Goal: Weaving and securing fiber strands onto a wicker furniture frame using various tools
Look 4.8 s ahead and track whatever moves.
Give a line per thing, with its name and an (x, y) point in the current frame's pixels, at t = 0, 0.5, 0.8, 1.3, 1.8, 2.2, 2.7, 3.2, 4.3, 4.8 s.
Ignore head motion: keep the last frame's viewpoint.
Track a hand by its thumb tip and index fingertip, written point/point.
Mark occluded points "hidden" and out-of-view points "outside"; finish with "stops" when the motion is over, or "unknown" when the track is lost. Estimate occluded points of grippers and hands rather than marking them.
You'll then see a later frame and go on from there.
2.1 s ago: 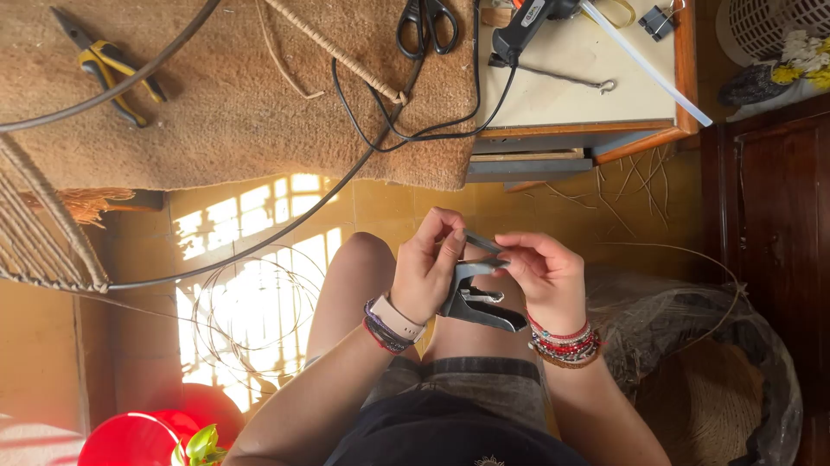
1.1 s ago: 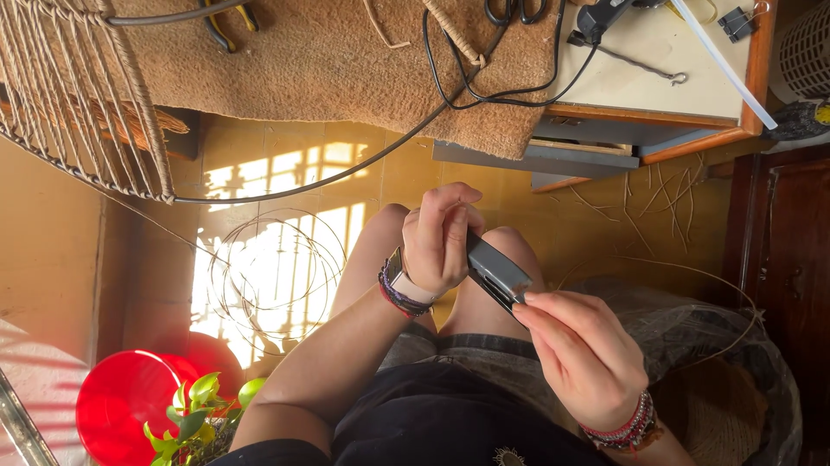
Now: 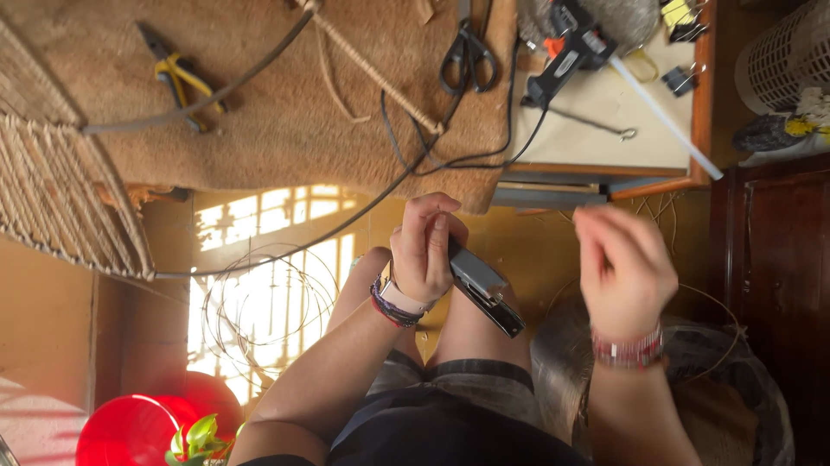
dark gray plier stapler: (480, 285) (558, 161) (581, 158) (557, 288) (479, 354) (175, 321) outside outside outside outside
thin metal spring rod with looped end: (581, 119) (582, 125) (590, 135) hidden hidden (388, 267) hidden hidden hidden hidden
left hand: (438, 215)/(450, 208) (494, 80)/(517, 66) (486, 49)/(512, 30) (356, 179)/(400, 147) (290, 264)/(330, 216) outside outside outside outside outside
right hand: (587, 217)/(581, 214) (611, 144)/(618, 140) (638, 159)/(646, 159) unknown

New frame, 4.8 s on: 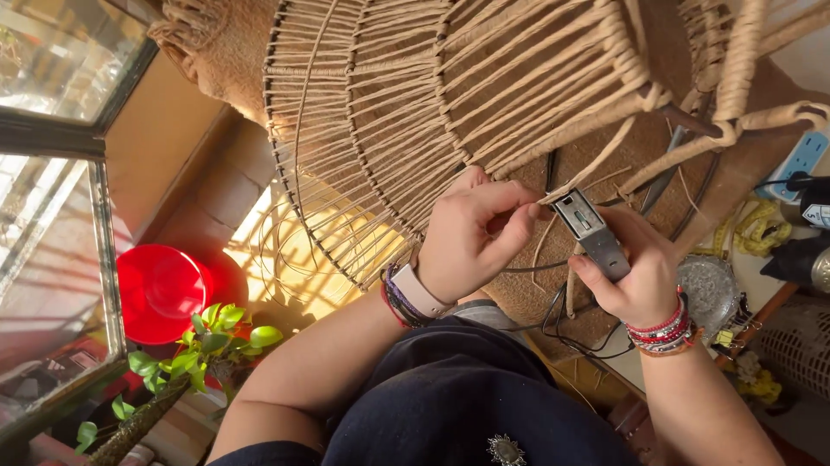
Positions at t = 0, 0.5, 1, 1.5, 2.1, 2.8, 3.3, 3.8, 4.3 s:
dark gray plier stapler: (591, 236) (589, 235) (589, 235) (587, 238) (579, 298) (509, 242) (480, 271) (483, 228) (503, 189)
yellow and black pliers: (458, 198) (458, 198) (458, 198) (458, 198) (458, 198) (458, 198) (448, 192) (568, 283) (602, 285)
tan twisted fiber strand: (558, 194) (556, 194) (559, 194) (562, 196) (551, 220) (550, 178) stops
left hand: (536, 209)/(540, 220) (534, 210)/(535, 219) (536, 211)/(534, 219) (540, 211)/(544, 226) (545, 255)/(557, 232) (509, 258)/(504, 252) (490, 288)/(477, 276) (494, 235)/(476, 231) (502, 228)/(499, 203)
right hand: (575, 256)/(592, 217) (568, 252)/(588, 211) (568, 248)/(592, 218) (566, 256)/(592, 218) (571, 329)/(569, 310) (556, 297)/(544, 275) (448, 191)/(465, 160) (564, 303)/(551, 262) (587, 304)/(582, 271)

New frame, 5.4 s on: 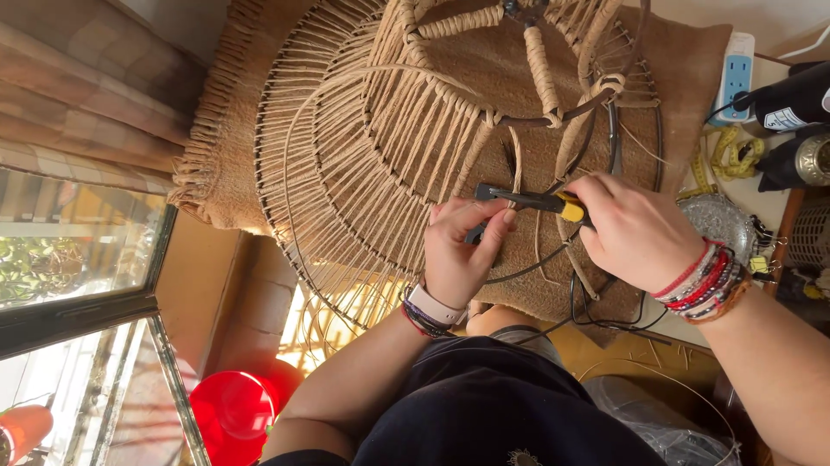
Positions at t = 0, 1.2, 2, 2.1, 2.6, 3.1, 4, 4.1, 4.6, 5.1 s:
yellow and black pliers: (558, 205) (563, 218) (573, 228) stops
black hot glue gun: (699, 268) (699, 268) (726, 263) (732, 264) outside outside outside outside outside (711, 261)
small brown paper strip: (611, 224) (611, 224) (652, 226) (664, 231) (747, 266) outside outside outside outside (757, 295)
left hand: (512, 215)/(516, 218) (610, 240)/(607, 232) (662, 232)/(649, 248) (706, 236)/(680, 265) outside/(809, 307) outside outside outside outside (757, 281)/(744, 305)
right hand: (589, 220)/(575, 192) (584, 245)/(582, 236) (687, 276)/(697, 281) (701, 287)/(721, 278) outside outside outside outside outside (711, 259)/(701, 268)

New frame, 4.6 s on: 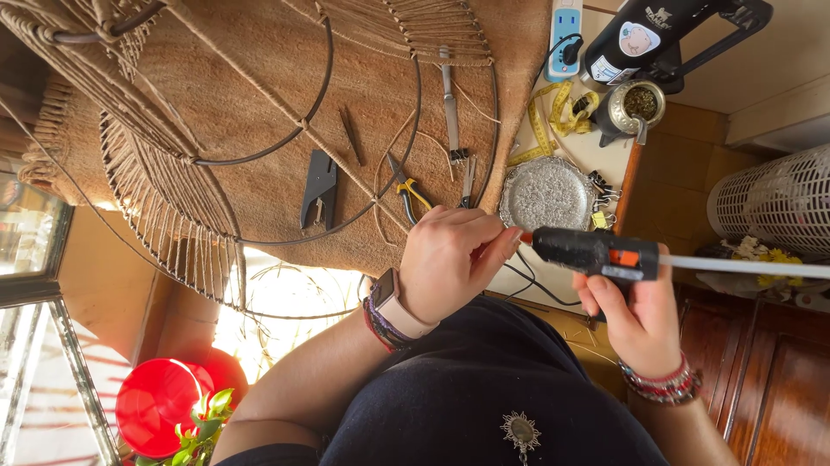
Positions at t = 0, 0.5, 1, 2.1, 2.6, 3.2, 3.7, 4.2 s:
black hot glue gun: (595, 255) (553, 217) stops
small brown paper strip: (517, 234) (453, 221) (235, 200) (171, 133) (185, 141) (183, 145) (188, 156) hidden
tan twisted fiber strand: hidden hidden (174, 130) (166, 127) (162, 129) (156, 131) (161, 138) (173, 166)
left hand: (518, 232)/(482, 254) (443, 204)/(448, 233) (222, 194)/(237, 217) (162, 134)/(178, 141) (152, 136)/(170, 137) (148, 145)/(162, 136) (161, 157)/(164, 145) (212, 217)/(211, 209)
right hand: (593, 272)/(592, 273) (551, 215)/(548, 226) (461, 214)/(476, 196) (195, 159)/(192, 176) (199, 160)/(199, 181) (197, 160)/(194, 182) (193, 167)/(194, 187) (165, 187)/(158, 193)

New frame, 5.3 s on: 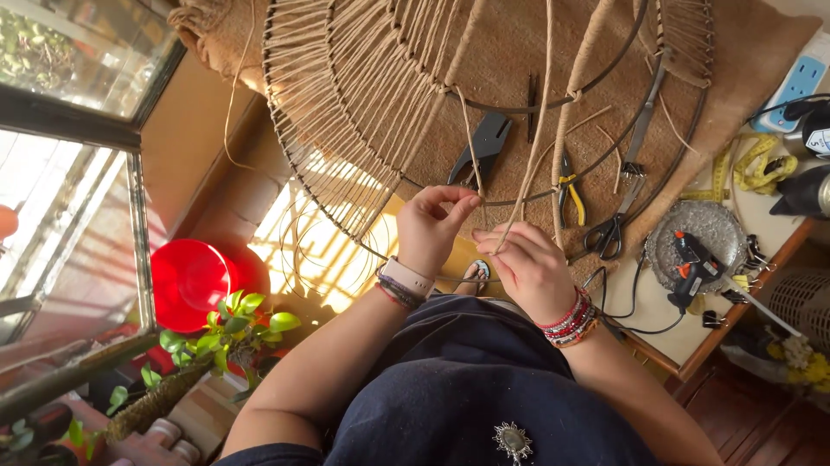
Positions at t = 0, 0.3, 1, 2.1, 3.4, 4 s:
black-handled scissors: (611, 228) (611, 228) (618, 222) (527, 228) (592, 211) (591, 205)
small brown paper strip: (481, 198) (499, 195) (509, 190) (514, 187) (502, 186) (503, 216)
tan twisted fiber strand: (497, 246) (499, 248) (508, 240) (531, 248) (512, 233) (501, 198)
left hand: (479, 200)/(472, 196) (505, 215)/(489, 193) (511, 211)/(493, 189) (517, 205)/(503, 180) (507, 204)/(495, 182) (502, 199)/(499, 178)
right hand: (482, 248)/(474, 249) (491, 249)/(485, 251) (597, 241)/(628, 232) (510, 264)/(512, 235) (588, 227)/(597, 221) (670, 277)/(701, 279)

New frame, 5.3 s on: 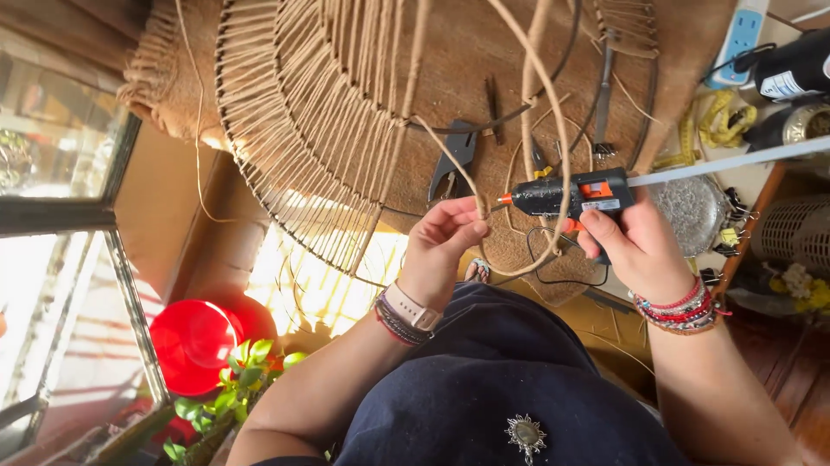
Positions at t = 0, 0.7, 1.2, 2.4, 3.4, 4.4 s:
black hot glue gun: (573, 195) (551, 194) (551, 191) (667, 209) (676, 219) (676, 219)
small brown paper strip: (482, 208) (479, 209) (479, 208) (486, 203) (497, 199) (489, 202)
tan twisted fiber strand: (495, 268) (493, 269) (493, 270) (492, 258) (519, 244) (509, 239)
left hand: (483, 227)/(478, 205) (481, 229)/(475, 205) (480, 230)/(475, 205) (486, 221)/(480, 199) (501, 213)/(490, 194) (484, 201)/(500, 189)
right hand: (582, 208)/(567, 221) (569, 208)/(575, 202) (569, 205)/(575, 199) (672, 208)/(648, 228) (515, 260)/(502, 249) (544, 238)/(526, 249)

